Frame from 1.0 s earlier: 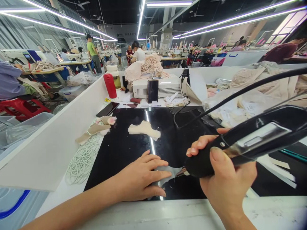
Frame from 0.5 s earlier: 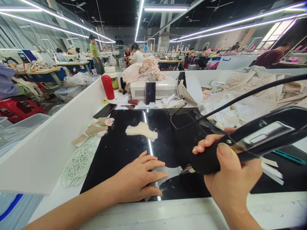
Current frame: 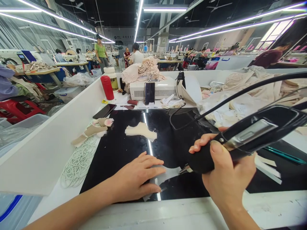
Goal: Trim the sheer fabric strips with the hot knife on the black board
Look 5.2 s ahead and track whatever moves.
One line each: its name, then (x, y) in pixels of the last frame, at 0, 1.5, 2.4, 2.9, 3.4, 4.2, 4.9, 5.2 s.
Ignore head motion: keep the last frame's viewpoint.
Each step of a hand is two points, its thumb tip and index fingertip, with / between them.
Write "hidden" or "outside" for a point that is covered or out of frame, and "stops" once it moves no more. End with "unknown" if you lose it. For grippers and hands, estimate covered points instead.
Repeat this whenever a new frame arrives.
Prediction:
black electric hot knife: (247, 139) (287, 125) stops
sheer fabric strip: (166, 174) (142, 129) hidden hidden hidden hidden hidden hidden
left hand: (159, 189)/(166, 172) (142, 125)/(140, 124) (151, 173)/(154, 168) (155, 178)/(156, 174) (150, 176)/(155, 173) (141, 179)/(150, 175) (140, 176)/(149, 173) (139, 175)/(149, 173)
right hand: (207, 139)/(218, 132) (146, 131)/(149, 133) (194, 181)/(187, 172) (219, 168)/(212, 166) (217, 168)/(211, 165) (223, 170)/(212, 170) (224, 158)/(215, 162) (213, 156)/(211, 161)

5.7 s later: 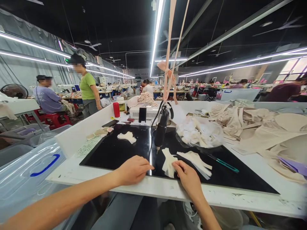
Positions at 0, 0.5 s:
left hand: (145, 170)/(153, 169) (168, 175)/(170, 171)

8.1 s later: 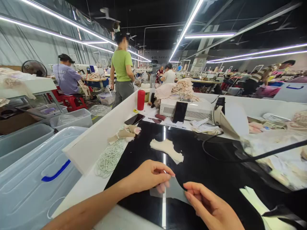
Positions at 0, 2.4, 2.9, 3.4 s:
sheer fabric strip: (172, 190) (167, 190) (168, 191) (180, 191)
left hand: (174, 180)/(174, 180) (164, 170)/(169, 172) (165, 173)/(170, 176) (171, 192)/(177, 190)

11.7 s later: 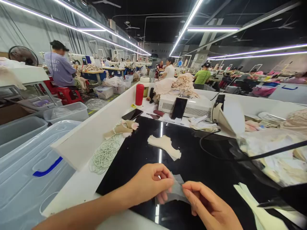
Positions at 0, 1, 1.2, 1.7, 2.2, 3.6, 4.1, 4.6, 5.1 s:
black electric hot knife: (294, 198) (294, 198) (294, 198) (294, 198) (294, 198) (294, 198) (294, 198) (296, 190) (298, 184)
sheer fabric strip: (176, 188) (168, 183) (169, 183) (168, 182) (170, 182) (171, 182) (171, 181) (183, 203) (184, 204)
left hand: (174, 184)/(170, 182) (162, 179)/(159, 186) (161, 179)/(159, 185) (160, 178)/(159, 184) (167, 179)/(166, 184) (174, 191)/(170, 186) (174, 191)/(170, 187) (180, 212)/(176, 202) (180, 213)/(175, 204)
right hand: (184, 190)/(182, 192) (177, 185)/(171, 181) (178, 183)/(171, 180) (178, 184)/(172, 180) (179, 183)/(172, 181) (180, 184)/(172, 181) (180, 185)/(171, 180) unknown

